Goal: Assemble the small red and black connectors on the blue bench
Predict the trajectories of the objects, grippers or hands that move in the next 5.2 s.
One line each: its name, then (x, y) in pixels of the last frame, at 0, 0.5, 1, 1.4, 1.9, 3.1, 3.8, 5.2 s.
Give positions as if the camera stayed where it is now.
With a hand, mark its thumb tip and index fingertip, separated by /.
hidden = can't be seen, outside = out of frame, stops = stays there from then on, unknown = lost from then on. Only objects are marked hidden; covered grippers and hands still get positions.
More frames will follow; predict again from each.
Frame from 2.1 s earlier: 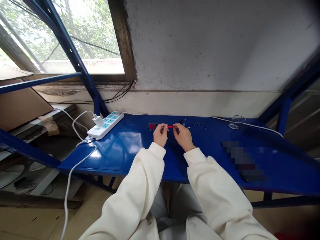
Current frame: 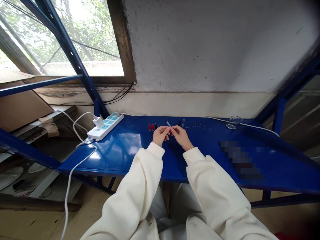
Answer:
red connector sleeve: (170, 129) (168, 131) (170, 132) (180, 127) stops
clear connector body: (169, 124) (170, 127) (178, 125) (183, 125) hidden (183, 125) hidden (184, 124)
black connector sleeve: (156, 126) (156, 126) (156, 126) (156, 126) (156, 126) (156, 126) (156, 126) (170, 128)
left hand: (170, 127)/(169, 129) (167, 127)/(167, 128) (166, 127)/(165, 128) (166, 129)/(166, 128) (169, 131)/(168, 130) (169, 131)/(170, 131) (169, 134)/(166, 126) (169, 128)/(170, 126)
right hand: (171, 129)/(170, 130) (168, 133)/(168, 134) (169, 134)/(170, 135) (178, 130)/(181, 132) (180, 127)/(181, 128) (182, 128)/(184, 129) (182, 123)/(181, 124) (177, 127)/(175, 133)

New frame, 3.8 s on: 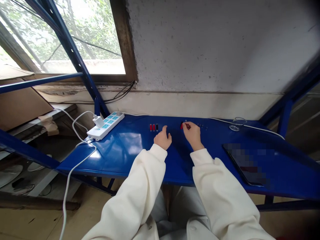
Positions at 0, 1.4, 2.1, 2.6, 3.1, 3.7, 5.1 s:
black connector sleeve: (157, 127) (172, 129) (172, 129) (171, 129) (169, 129) (165, 127) (171, 132)
left hand: (170, 135)/(168, 127) (171, 128)/(172, 127) (170, 128)/(171, 127) (169, 127)/(169, 126) (166, 126)/(168, 126) (161, 123)/(162, 128) (170, 128)/(171, 129)
right hand: (185, 124)/(184, 124) (179, 128)/(177, 134) (178, 128)/(177, 134) (177, 129)/(175, 130) (176, 130)/(175, 128) (178, 129)/(176, 128) (171, 135)/(172, 136)

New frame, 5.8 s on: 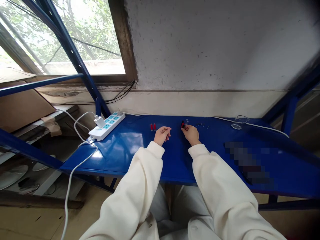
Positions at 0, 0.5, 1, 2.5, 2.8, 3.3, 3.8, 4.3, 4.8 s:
red connector sleeve: (154, 126) (154, 126) (154, 126) (166, 128) (170, 127) (171, 128) (170, 127) (167, 128) (163, 125)
left hand: (171, 129)/(171, 130) (171, 130)/(171, 130) (171, 133)/(173, 133) (162, 127)/(164, 126) (169, 127)/(169, 126) (170, 128)/(170, 126) (168, 126)/(169, 125) (170, 128)/(169, 128) (165, 125)/(164, 126)
right hand: (183, 128)/(184, 130) (187, 130)/(188, 130) (185, 129)/(187, 131) (174, 131)/(175, 135) (175, 129)/(174, 134) (177, 129)/(175, 134) (175, 130)/(173, 128) (174, 131)/(173, 130) (177, 131)/(177, 130)

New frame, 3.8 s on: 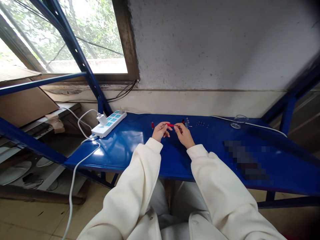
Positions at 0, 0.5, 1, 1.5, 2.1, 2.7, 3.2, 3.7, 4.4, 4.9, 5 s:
red connector sleeve: (170, 125) (168, 126) (164, 123) (177, 128) (183, 128) stops
clear connector body: (175, 126) (173, 127) (176, 125) (188, 128) stops
red connector sleeve: (153, 125) (153, 125) (153, 125) (153, 125) (153, 125) (153, 125) (153, 125) (152, 125) (167, 124) (171, 125) (171, 126)
left hand: (169, 124)/(170, 124) (171, 126)/(170, 126) (166, 123)/(165, 124) (180, 131)/(178, 132) (184, 130)/(182, 131) (184, 131)/(181, 129) (155, 123)/(142, 120) (157, 124)/(147, 121) (169, 125)/(169, 124) (172, 127)/(172, 126) (172, 127)/(172, 126)
right hand: (176, 128)/(174, 126) (175, 129)/(173, 128) (178, 129)/(178, 128) (188, 131)/(188, 132) (187, 131)/(189, 131) (187, 131)/(188, 131) (186, 131)/(191, 130) (185, 125)/(186, 129) (175, 129)/(172, 131) stops

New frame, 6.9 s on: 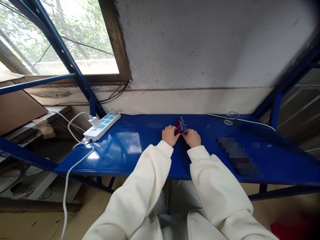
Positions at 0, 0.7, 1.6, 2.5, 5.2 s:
red connector sleeve: (178, 131) (171, 128) (164, 124) (164, 126) (145, 125)
clear connector body: (182, 132) (181, 129) (167, 130) (167, 130) (145, 128)
left hand: (180, 134)/(177, 130) (172, 128)/(172, 128) (164, 126)/(165, 122) (167, 129)/(164, 131) unknown
right hand: (182, 134)/(184, 134) (181, 130)/(182, 131) (169, 134)/(170, 134) (166, 131)/(167, 132) unknown

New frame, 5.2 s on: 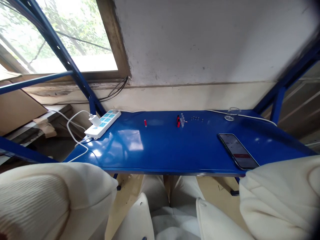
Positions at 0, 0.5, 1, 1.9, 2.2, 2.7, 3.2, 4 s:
red connector sleeve: (179, 125) (179, 125) (179, 125) (179, 125) (179, 123) (177, 125) (168, 123) (169, 125)
clear connector body: (182, 125) (182, 125) (182, 125) (182, 125) (183, 124) (183, 124) (178, 124) (174, 127)

